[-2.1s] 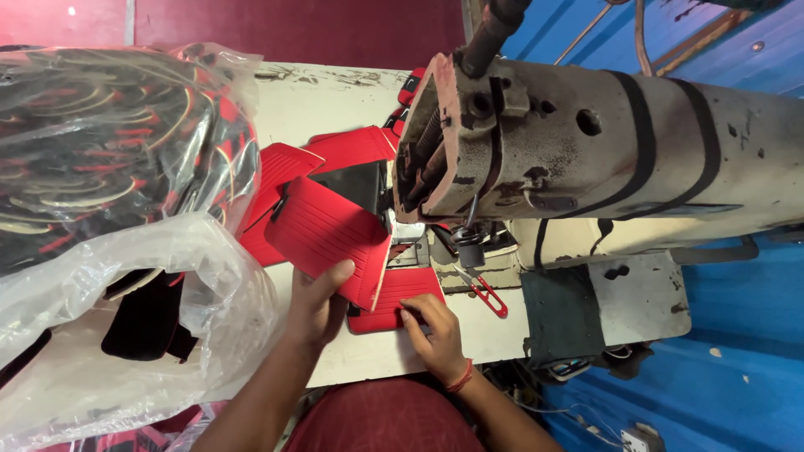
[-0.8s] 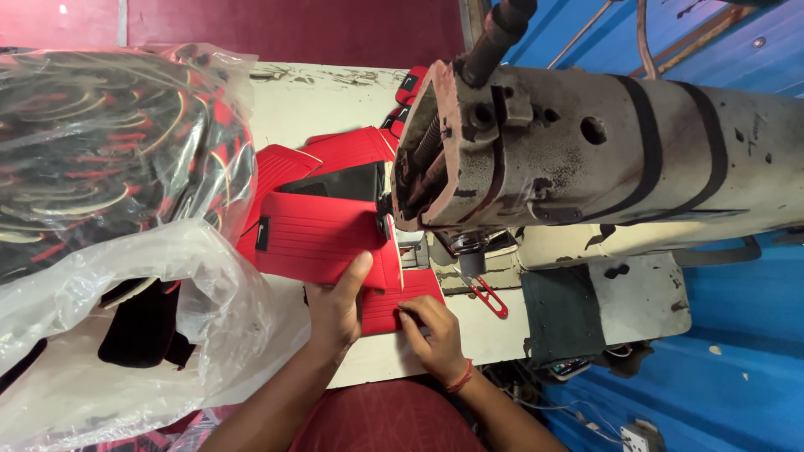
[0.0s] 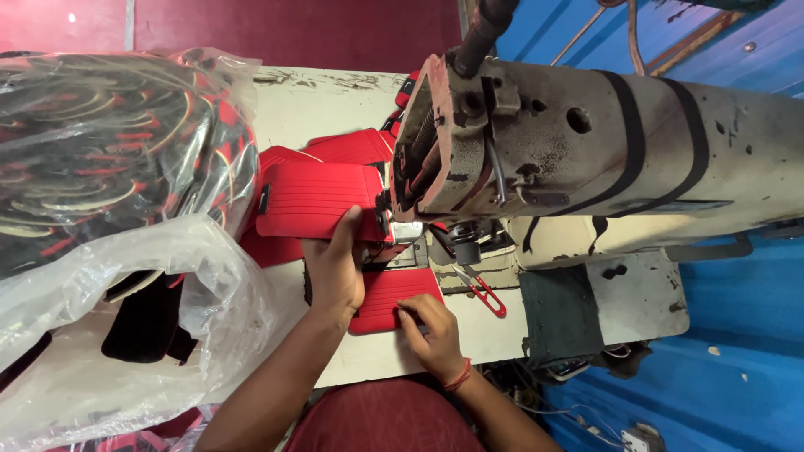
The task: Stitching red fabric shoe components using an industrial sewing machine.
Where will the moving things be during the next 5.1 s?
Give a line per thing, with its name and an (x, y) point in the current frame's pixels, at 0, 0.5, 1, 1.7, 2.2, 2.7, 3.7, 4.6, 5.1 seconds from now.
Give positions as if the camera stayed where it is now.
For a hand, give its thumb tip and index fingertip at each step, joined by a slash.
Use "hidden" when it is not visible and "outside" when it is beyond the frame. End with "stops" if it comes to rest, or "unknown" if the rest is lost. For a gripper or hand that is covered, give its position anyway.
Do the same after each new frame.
red ribbed fabric shoe piece: (323, 201) (325, 204) (324, 198) (320, 202) (317, 203) (323, 241) (400, 294) (436, 274) (437, 263)
left hand: (354, 209)/(353, 197) (342, 216)/(351, 205) (341, 207)/(353, 200) (337, 214)/(331, 198) (255, 220)/(252, 181) (272, 248)/(243, 227) (350, 295)/(324, 265) (380, 279)/(381, 262) (383, 268)/(380, 250)
right hand: (403, 312)/(400, 304) (403, 312)/(400, 305) (401, 312)/(400, 305) (400, 312)/(399, 305) (404, 314)/(401, 307) (390, 350)/(382, 331) (448, 333)/(448, 289) (484, 303)/(500, 259) (487, 280)/(498, 237)

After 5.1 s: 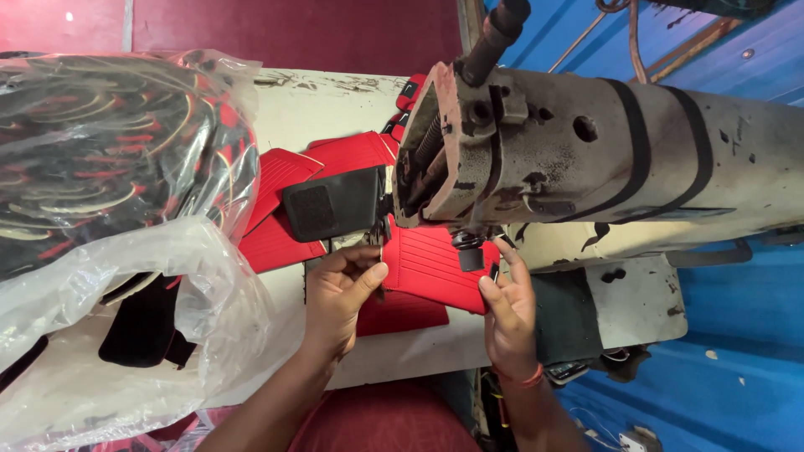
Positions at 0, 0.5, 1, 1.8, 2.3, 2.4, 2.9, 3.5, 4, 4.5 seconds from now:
red ribbed fabric shoe piece: (436, 265) (431, 248) (421, 235) (395, 203) (384, 181) (380, 179) (352, 201) (342, 200) (348, 194) (337, 263)
left hand: (381, 270)/(379, 253) (378, 242)/(361, 238) (370, 219)/(356, 219) (368, 212)/(352, 209) (374, 201)/(371, 211) (378, 201)/(378, 206) (369, 234)/(370, 225) (357, 236)/(362, 224) (321, 202)/(340, 185) (356, 282)/(347, 264)
right hand: (486, 282)/(497, 239) (482, 260)/(492, 221) (482, 240)/(489, 226) (472, 217)/(466, 215) (466, 211)/(469, 186) (473, 213)/(474, 189) (409, 316)/(411, 296) (404, 317)/(404, 302) stops

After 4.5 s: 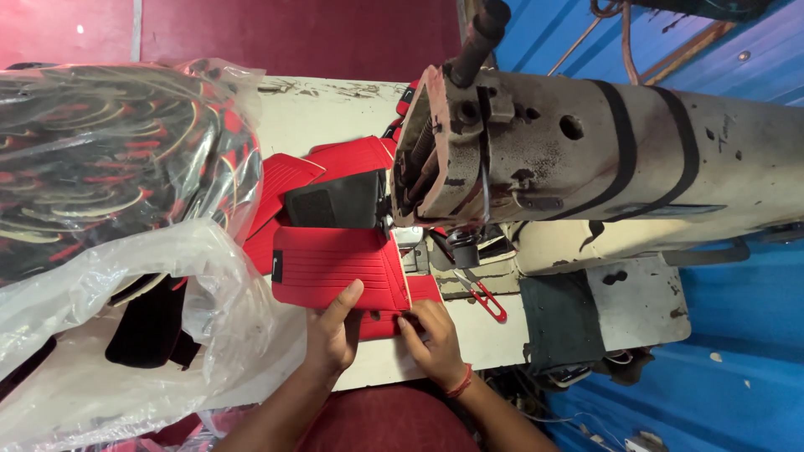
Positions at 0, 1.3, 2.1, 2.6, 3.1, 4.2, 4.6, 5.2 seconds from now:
red ribbed fabric shoe piece: (338, 269) (314, 215) (318, 207) (303, 155) (340, 170) stops
red ribbed fabric shoe piece: (408, 299) (408, 299) (408, 299) (408, 299) (408, 299) (309, 270) (309, 231) (320, 213)
left hand: (357, 287)/(348, 269) (352, 225)/(358, 214) (369, 227)/(376, 221) (339, 181)/(333, 170) (372, 292)/(365, 291) (356, 290)/(357, 283) (341, 247)/(345, 242) (358, 230)/(366, 225)
right hand: (402, 321)/(405, 311) (638, 255)/(669, 248) unknown

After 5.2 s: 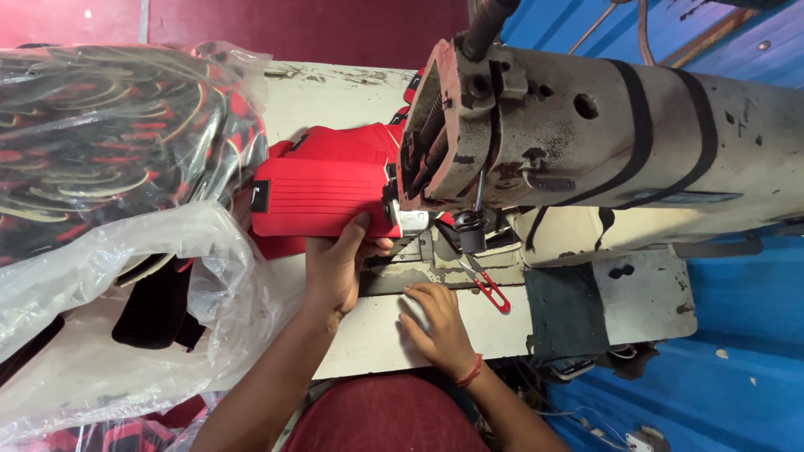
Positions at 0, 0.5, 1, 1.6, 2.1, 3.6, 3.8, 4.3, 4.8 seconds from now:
red ribbed fabric shoe piece: (323, 198) (321, 200) (328, 196) (325, 194) (322, 190) (322, 193) (315, 192) (326, 174) (380, 297)
red-handled thread snips: (487, 289) (487, 289) (487, 289) (479, 281) (502, 290) (474, 286) (471, 286) (482, 289) (482, 289)
left hand: (361, 217)/(370, 212) (359, 216)/(368, 208) (360, 207)/(366, 205) (362, 226)/(367, 216) (373, 209)/(372, 190) (313, 219)/(320, 190) (302, 202)/(290, 175) (318, 194)/(316, 179) (334, 375)/(300, 320)
right hand: (402, 319)/(407, 290) (403, 317)/(407, 291) (403, 317)/(407, 293) (468, 294)/(480, 274) (499, 293)/(499, 285) (465, 294)/(469, 270) (457, 293)/(465, 269) (430, 305)/(431, 287) (429, 326)/(425, 279)

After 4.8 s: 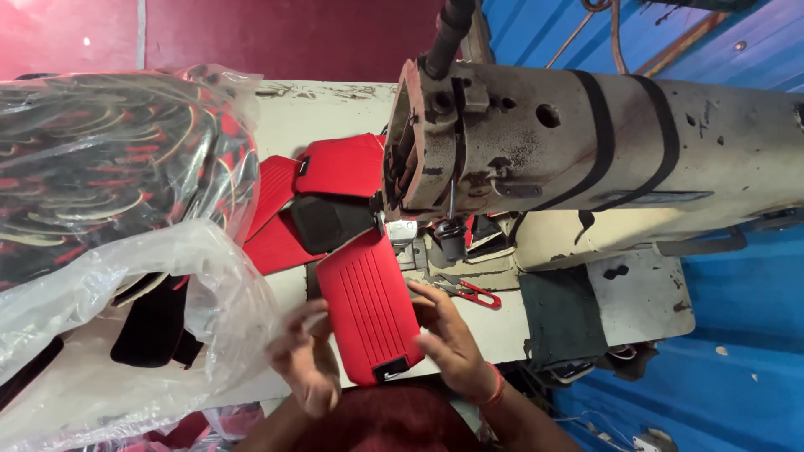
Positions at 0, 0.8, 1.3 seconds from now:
red ribbed fabric shoe piece: (368, 306) (362, 293) (364, 291)
left hand: (323, 386)/(288, 332) (337, 256)/(338, 235) (334, 251)/(338, 235)
right hand: (418, 333)/(413, 287) (397, 331)/(400, 281) (399, 329)/(403, 280)

